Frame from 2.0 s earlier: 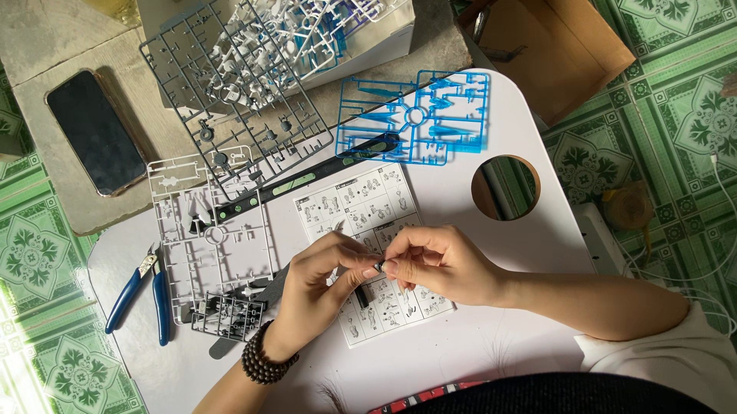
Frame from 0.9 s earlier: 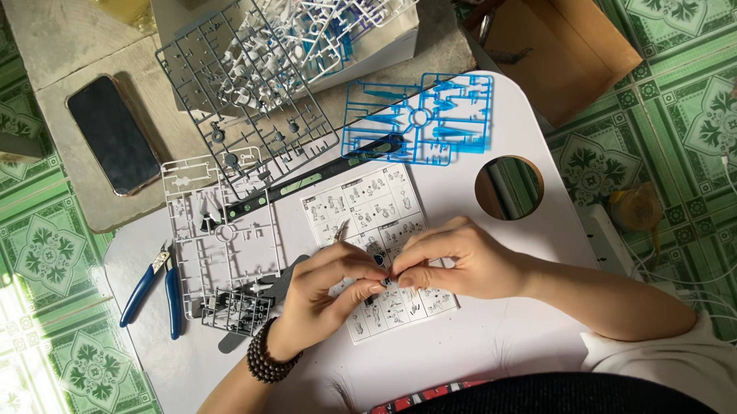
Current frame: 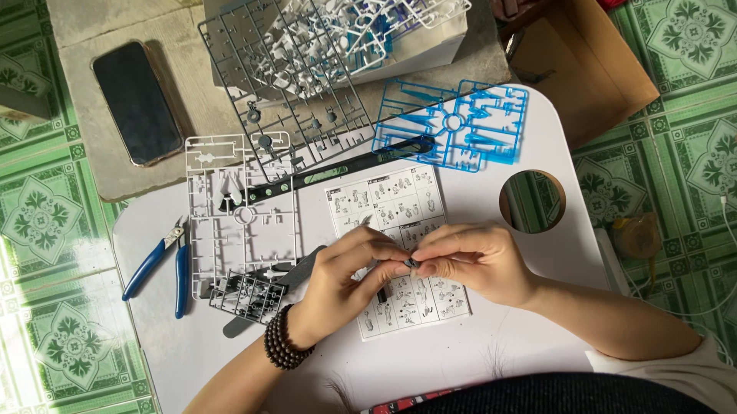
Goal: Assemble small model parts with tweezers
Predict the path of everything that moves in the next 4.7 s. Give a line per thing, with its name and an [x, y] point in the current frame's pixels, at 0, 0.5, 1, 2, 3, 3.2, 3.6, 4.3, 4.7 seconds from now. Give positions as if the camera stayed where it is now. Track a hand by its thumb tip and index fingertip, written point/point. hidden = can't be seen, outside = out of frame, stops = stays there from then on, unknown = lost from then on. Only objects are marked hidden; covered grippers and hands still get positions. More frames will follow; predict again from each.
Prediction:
small dark gray model part: [411, 263] [410, 255] [408, 253] [404, 257] [409, 269] [413, 272] [416, 285] [409, 267] [418, 277]
left hand: [406, 265]/[408, 260] [404, 258]/[406, 256] [398, 255]/[399, 256] [402, 256]/[403, 251] [410, 272]/[414, 262] [416, 279]/[421, 268] [418, 289]/[424, 279] [407, 269]/[413, 260] [407, 285]/[415, 271]
right hand: [421, 268]/[416, 258] [419, 254]/[417, 248] [416, 253]/[412, 249] [410, 255]/[408, 256] [424, 263]/[414, 262] [426, 268]/[417, 263] [420, 272]/[419, 274] [424, 261]/[418, 263] [433, 276]/[426, 258]

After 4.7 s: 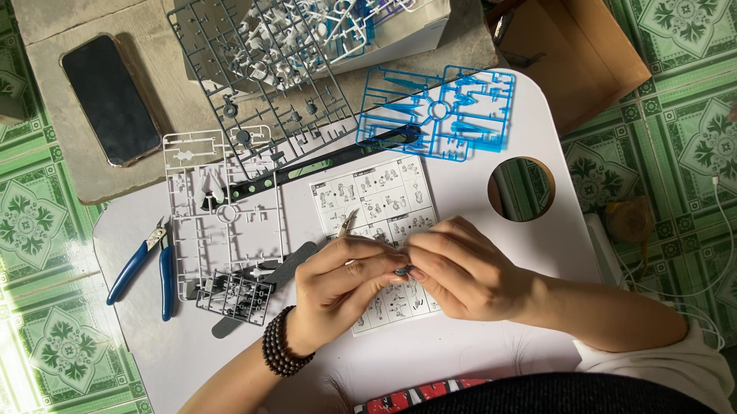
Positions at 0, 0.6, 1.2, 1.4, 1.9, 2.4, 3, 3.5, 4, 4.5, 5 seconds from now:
small dark gray model part: [403, 270] hidden hidden hidden [413, 295] [421, 299] [415, 295] [418, 306] [408, 308] [413, 316] [415, 323]
left hand: [392, 279]/[400, 265] [386, 281]/[400, 262] [408, 291]/[405, 282] [410, 297]/[403, 294] [400, 299]/[399, 300] [410, 307]/[411, 281] [408, 306]/[415, 284] [412, 315]/[414, 287] [407, 321]/[398, 306] [403, 328]/[406, 310] [407, 331]/[398, 324]
right hand: [417, 269]/[410, 251] [410, 264]/[411, 255] [424, 273]/[415, 263] [434, 281]/[419, 274] [423, 287]/[421, 278] [430, 298]/[413, 277] [427, 294]/[430, 302] [427, 306]/[441, 308] [412, 351]/[432, 296] [398, 326]/[390, 287] [400, 328]/[396, 287]

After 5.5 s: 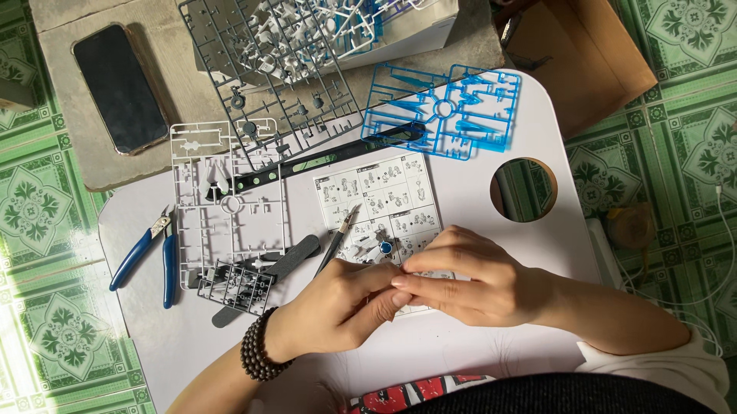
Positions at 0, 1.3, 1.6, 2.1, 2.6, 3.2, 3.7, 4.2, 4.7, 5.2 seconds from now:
small dark gray model part: hidden hidden hidden [412, 298] [408, 293] [403, 287] [419, 255] [409, 240] [417, 241] [433, 254]
black-handled hobby knife: [335, 243] [335, 243] [335, 243] [335, 243] [335, 243] [335, 243] [335, 243] [333, 247] [335, 226] [396, 281]
left hand: [403, 297]/[406, 296] [405, 289]/[404, 271] [418, 312]/[395, 305] [410, 311]/[403, 303] [405, 298]/[391, 303] [410, 304]/[400, 292] [385, 257]/[412, 282] [322, 275]/[317, 272] [336, 243]/[323, 251] [404, 287]/[411, 242]
right hand: [408, 296]/[398, 276] [422, 272]/[406, 261] [405, 283]/[416, 275] [402, 334]/[392, 268] [395, 320]/[408, 287] [408, 315]/[408, 270] [425, 261]/[412, 246] [418, 251]/[403, 237] [422, 250]/[410, 236] [441, 260]/[427, 249]

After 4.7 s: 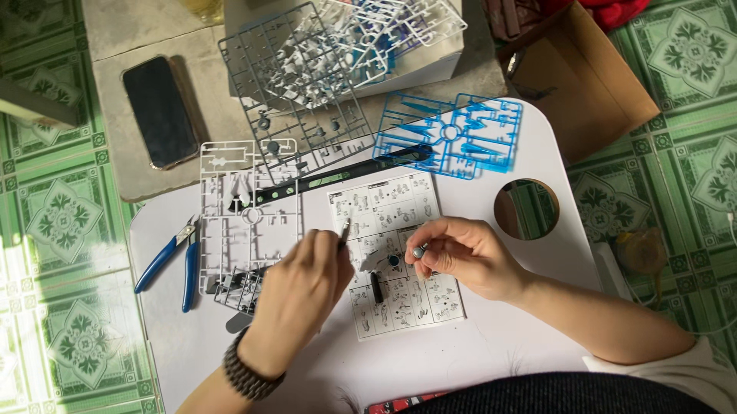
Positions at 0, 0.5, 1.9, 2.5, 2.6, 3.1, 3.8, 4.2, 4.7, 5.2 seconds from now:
small dark gray model part: [419, 251] [434, 263] [442, 277] [439, 271] [437, 269] [437, 266] [435, 275] stops
black-handled hobby knife: [343, 237] [399, 286] [425, 285] [425, 282] [426, 278] [419, 271] [414, 281] stops
left hand: [344, 251]/[332, 259] [405, 292]/[413, 249] [411, 296]/[427, 254] [407, 291]/[424, 254] [406, 291]/[423, 252] [409, 287]/[419, 245] [401, 291]/[416, 252] [402, 295]/[415, 253] [389, 295]/[416, 256] [395, 292]/[415, 254]
right hand: [424, 259]/[413, 246] [441, 269]/[429, 258] [446, 284]/[454, 272] [446, 277]/[452, 268] [443, 276]/[451, 267] [443, 273]/[447, 261] [442, 278]/[431, 268] stops

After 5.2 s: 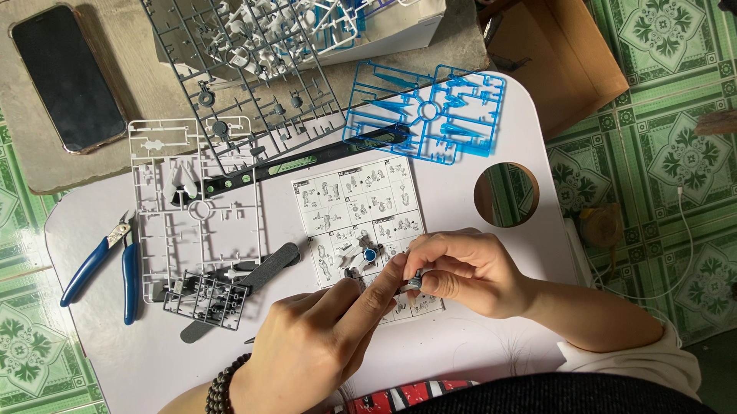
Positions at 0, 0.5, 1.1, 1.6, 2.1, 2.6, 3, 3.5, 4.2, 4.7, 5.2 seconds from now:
small dark gray model part: [415, 281] [414, 280] [408, 281] [404, 296] [407, 298] [411, 305] [423, 294] [423, 302] stops
black-handled hobby knife: [398, 290] [398, 290] [348, 292] [355, 289] [358, 294] [361, 301] [370, 311] [397, 310] [397, 307] [397, 304] [397, 300]
left hand: [375, 302]/[398, 262] [367, 299]/[397, 263] [392, 292]/[389, 289] [393, 292]/[410, 300] [395, 294]/[402, 314] [401, 311]/[420, 302] [381, 323]/[398, 265] [392, 320]/[401, 278] [391, 317]/[399, 276] stops
right hand: [425, 284]/[411, 275] [424, 284]/[410, 274] [415, 290]/[413, 271] [411, 301]/[404, 281] [412, 303]/[406, 284] [418, 307]/[404, 283] [436, 290]/[420, 276] [432, 292]/[418, 284] [431, 295]/[417, 286] [432, 294]/[415, 285] [430, 287]/[415, 284]

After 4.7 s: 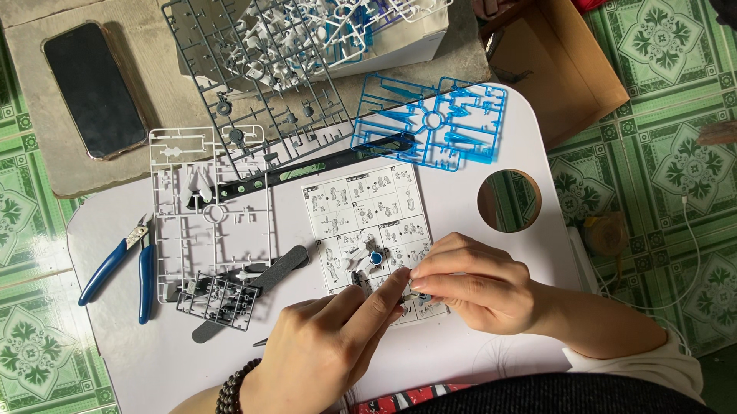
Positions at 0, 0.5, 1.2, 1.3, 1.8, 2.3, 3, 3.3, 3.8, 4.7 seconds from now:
small dark gray model part: [424, 296] [423, 294] [431, 284] [426, 288] [395, 276] [434, 274] [435, 293] stops
black-handled hobby knife: [402, 299] [403, 296] [403, 294] [401, 294] [355, 304] [391, 302] [412, 307] [412, 304] [419, 297] [425, 298]
left hand: [396, 311]/[403, 271] [395, 309]/[401, 272] [393, 304]/[399, 267] [392, 303]/[397, 265] [399, 301]/[386, 301] [396, 314]/[408, 281] [408, 317]/[418, 289] [409, 316]/[416, 276] [391, 309]/[419, 274] [403, 316]/[424, 278]
right hand: [436, 288]/[419, 280] [434, 283]/[419, 279] [437, 280]/[424, 270] [437, 277]/[423, 271] [413, 300]/[402, 285] [434, 282]/[436, 267] [436, 306]/[451, 296] [434, 303]/[448, 299] [436, 299]/[445, 295] [433, 299]/[466, 297]

